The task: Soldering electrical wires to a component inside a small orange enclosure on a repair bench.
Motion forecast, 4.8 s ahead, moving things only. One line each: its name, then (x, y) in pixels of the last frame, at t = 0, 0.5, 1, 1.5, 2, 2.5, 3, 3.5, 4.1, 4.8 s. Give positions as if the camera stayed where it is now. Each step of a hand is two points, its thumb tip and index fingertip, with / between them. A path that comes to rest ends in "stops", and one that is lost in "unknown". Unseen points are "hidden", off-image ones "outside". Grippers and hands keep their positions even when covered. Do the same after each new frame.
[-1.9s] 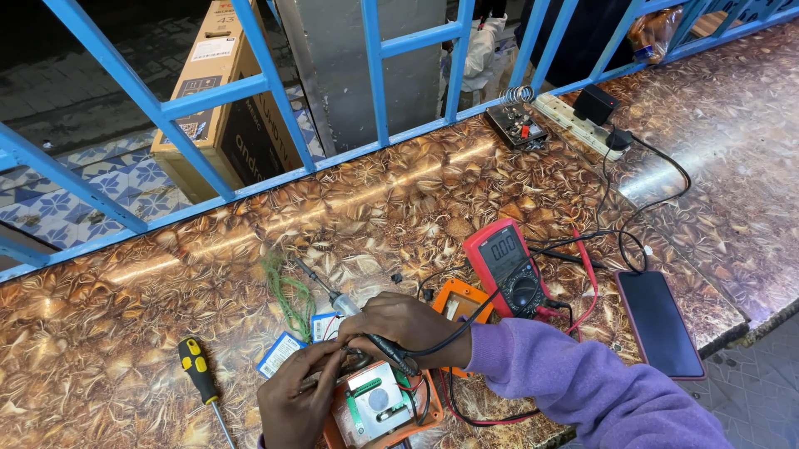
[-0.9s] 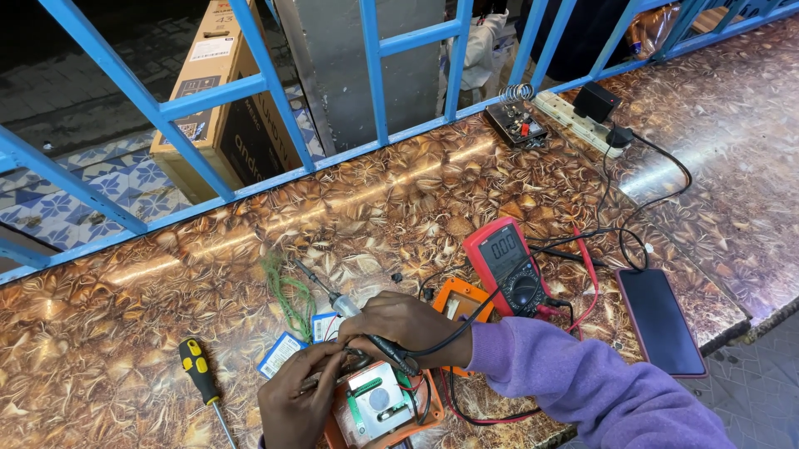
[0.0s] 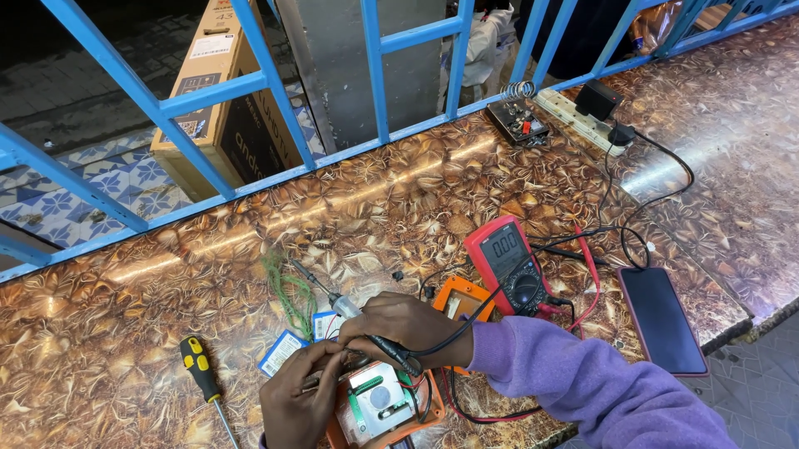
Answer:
right hand: (351, 342)/(344, 339) (351, 340)/(342, 338) (353, 342)/(340, 336) (352, 343)/(337, 334) (351, 348)/(338, 338) (346, 361)/(337, 347) (348, 364)/(335, 344) (348, 340)/(340, 330) (359, 340)/(344, 336) (367, 338)/(350, 334)

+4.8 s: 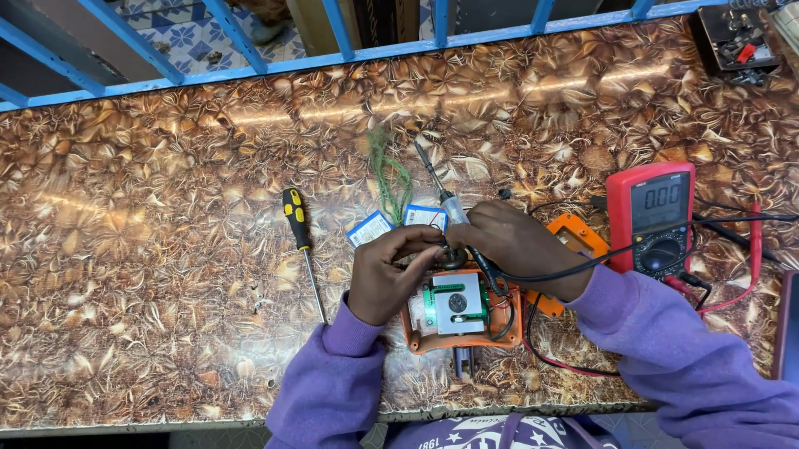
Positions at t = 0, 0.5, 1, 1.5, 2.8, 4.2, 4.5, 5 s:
soldering iron with black handle: (457, 216) (477, 198) (472, 205) (469, 204) (462, 226) (469, 214) (469, 213) (528, 222)
left hand: (438, 248)/(436, 230) (435, 248)/(433, 223) (435, 248)/(438, 233) (439, 254)/(441, 233) (441, 253)/(448, 243) (440, 254)/(442, 240) (440, 253)/(442, 240) (441, 259)/(444, 246)
right hand: (464, 245)/(449, 235) (470, 230)/(460, 224) (457, 232)/(450, 228) (460, 240)/(454, 230) (446, 257)/(454, 253) (454, 253)/(446, 235) (453, 254)/(445, 234) (530, 260)/(520, 201)

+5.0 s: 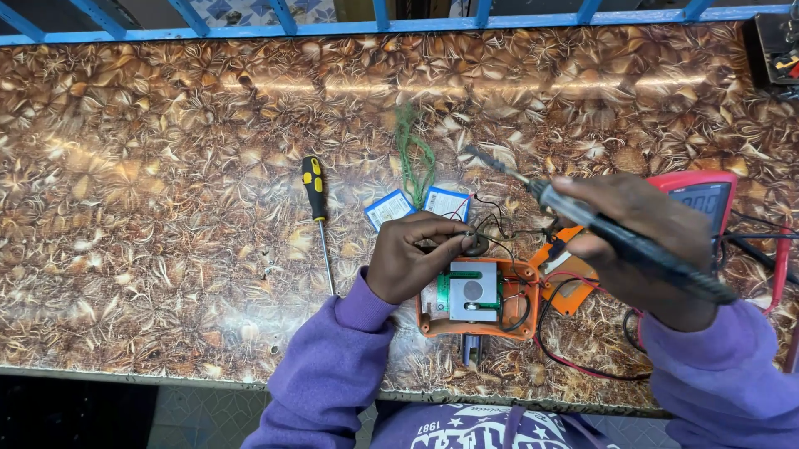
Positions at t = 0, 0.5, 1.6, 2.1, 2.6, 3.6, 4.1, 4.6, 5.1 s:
soldering iron with black handle: (574, 210) (567, 253) (561, 256) (562, 256) (563, 257) (578, 253) (572, 255) (589, 216) (791, 112)
right hand: (574, 249)/(566, 188) (567, 247)/(559, 234) (551, 254)/(551, 240) (552, 254)/(552, 239) (559, 255)/(559, 240) (579, 251)/(577, 235) (575, 249)/(566, 239) (576, 236)/(593, 199) outside

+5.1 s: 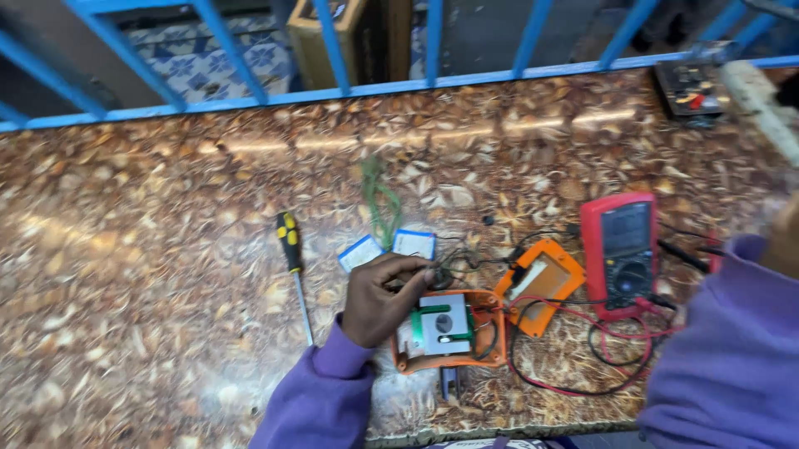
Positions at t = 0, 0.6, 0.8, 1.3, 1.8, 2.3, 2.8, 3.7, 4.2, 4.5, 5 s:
soldering iron with black handle: (675, 149) outside outside (746, 65) hidden hidden hidden hidden hidden hidden hidden
left hand: (430, 272)/(431, 264) (438, 274)/(440, 265) (437, 273)/(439, 264) (434, 269)/(435, 261) (424, 277)/(425, 266) (426, 279)/(429, 264) (430, 280)/(430, 266) (429, 287)/(432, 275) (426, 283)/(423, 282) stops
right hand: outside outside outside (747, 74)/(750, 69) (679, 99)/(618, 104) (433, 288)/(426, 269) (434, 280)/(433, 264) (438, 279)/(434, 275) (420, 419)/(438, 420) outside (394, 411)/(394, 422)

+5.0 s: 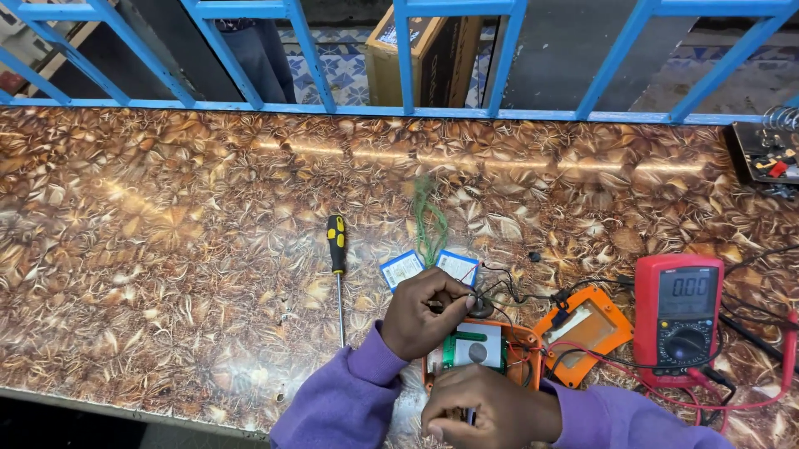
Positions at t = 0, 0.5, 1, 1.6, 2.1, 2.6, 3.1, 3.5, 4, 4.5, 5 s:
right hand: (428, 423)/(425, 434) (426, 399)/(413, 415) stops

